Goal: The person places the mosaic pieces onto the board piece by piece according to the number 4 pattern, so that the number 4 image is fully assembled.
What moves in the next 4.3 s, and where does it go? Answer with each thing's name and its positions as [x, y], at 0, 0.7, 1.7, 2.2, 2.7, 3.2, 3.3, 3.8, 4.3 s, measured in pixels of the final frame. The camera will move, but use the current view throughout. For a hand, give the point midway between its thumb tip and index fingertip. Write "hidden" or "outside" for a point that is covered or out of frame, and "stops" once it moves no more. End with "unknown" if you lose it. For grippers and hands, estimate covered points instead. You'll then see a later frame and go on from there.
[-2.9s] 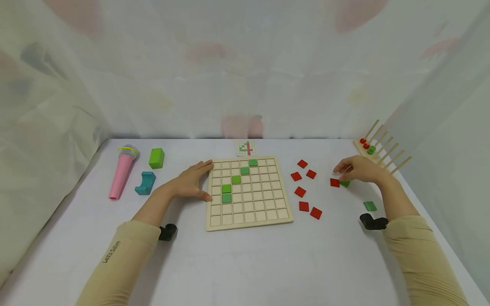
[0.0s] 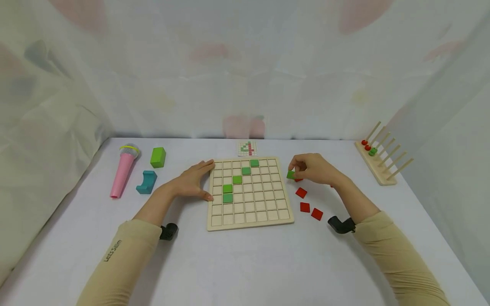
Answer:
lime green square tile: [291, 175] [258, 181] [238, 195] stops
right hand: [287, 175] [252, 182] [232, 193] [234, 196] [234, 196] [234, 196] [234, 195] [250, 182] [280, 173]

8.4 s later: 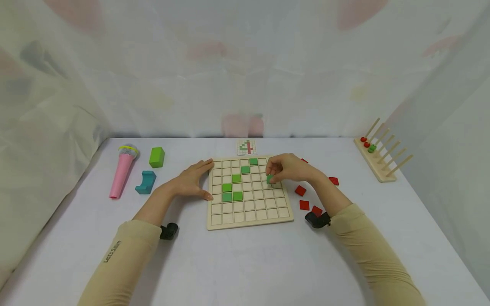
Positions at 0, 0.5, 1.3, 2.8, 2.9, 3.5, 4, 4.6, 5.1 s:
green square tile: [271, 179] [255, 182] [248, 192] stops
right hand: [264, 179] [248, 181] [241, 190] [243, 188] [244, 182] [278, 158] [298, 156] [300, 160] [300, 162]

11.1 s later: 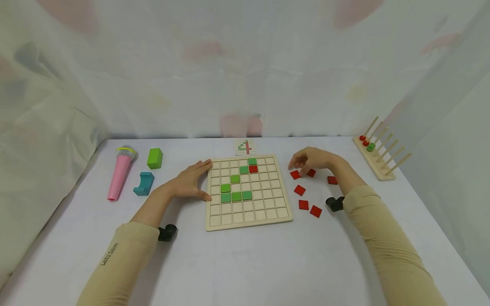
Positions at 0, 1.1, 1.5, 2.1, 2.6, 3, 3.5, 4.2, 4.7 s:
red square tile: [295, 174] [294, 174] [294, 172] [283, 167] [266, 168] [258, 170] [255, 175] stops
right hand: [290, 172] [290, 176] [290, 174] [277, 167] [259, 167] [250, 167] [248, 171] stops

